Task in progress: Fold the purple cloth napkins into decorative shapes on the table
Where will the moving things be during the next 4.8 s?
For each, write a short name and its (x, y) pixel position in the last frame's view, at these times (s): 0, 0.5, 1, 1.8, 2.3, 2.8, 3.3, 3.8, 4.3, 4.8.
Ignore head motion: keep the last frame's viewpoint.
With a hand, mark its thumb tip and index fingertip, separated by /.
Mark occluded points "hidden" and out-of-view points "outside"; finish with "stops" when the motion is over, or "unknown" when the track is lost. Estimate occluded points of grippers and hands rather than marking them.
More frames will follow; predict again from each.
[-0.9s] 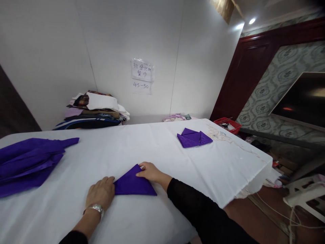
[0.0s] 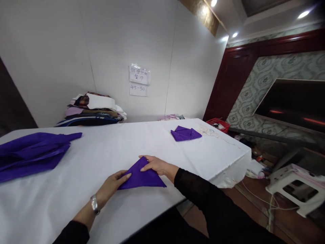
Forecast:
purple napkin folded into a triangle: (143, 176) (165, 170) (187, 145) (186, 118) (183, 121) (183, 124) stops
left hand: (132, 173)/(132, 175) (159, 164)/(154, 166) (182, 141)/(178, 142) (179, 147)/(179, 149) stops
right hand: (141, 172)/(138, 158) (168, 170)/(162, 161) (188, 145)/(184, 141) (187, 118)/(187, 117) (185, 120)/(183, 118) (186, 126)/(188, 122) (189, 126)/(190, 123) (187, 126)/(188, 123) (187, 127)/(187, 125) unknown

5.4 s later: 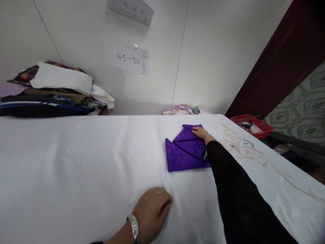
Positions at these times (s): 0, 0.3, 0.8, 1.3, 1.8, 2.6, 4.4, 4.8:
purple napkin folded into a triangle: (207, 162) (207, 162) (219, 157) (217, 157) (214, 157) (216, 156) hidden (214, 158)
right hand: (191, 132)/(191, 129) (196, 130)/(196, 128) (211, 140)/(211, 134) (214, 144)/(213, 142) (212, 140)/(210, 140) (211, 136)/(213, 134) unknown

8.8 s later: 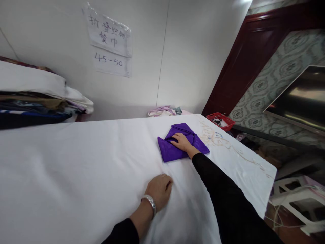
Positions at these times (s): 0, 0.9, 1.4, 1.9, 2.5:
left hand: (170, 183)/(172, 186) (169, 183)/(172, 186) (169, 183)/(172, 186) (169, 183)/(172, 184) (133, 243)/(141, 232)
right hand: (171, 142)/(171, 137) (168, 140)/(168, 134) (179, 142)/(185, 137) (195, 149)/(197, 145) (161, 217)/(159, 197)

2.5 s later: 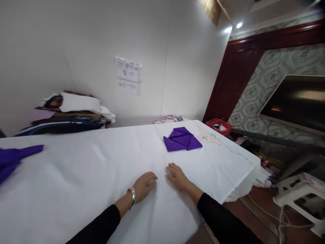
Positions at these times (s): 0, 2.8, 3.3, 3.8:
loose purple cloth napkin: hidden (106, 187) (102, 199) (36, 210)
left hand: (153, 182)/(156, 179) (111, 208)/(118, 202) (84, 207)/(98, 191) (41, 198)/(64, 175)

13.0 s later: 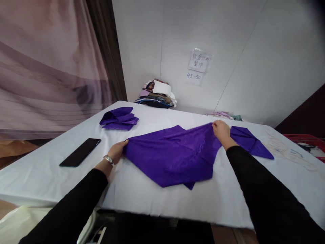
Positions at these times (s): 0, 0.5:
loose purple cloth napkin: (174, 155) (168, 149)
right hand: (212, 125)/(211, 127) (188, 175)/(185, 167)

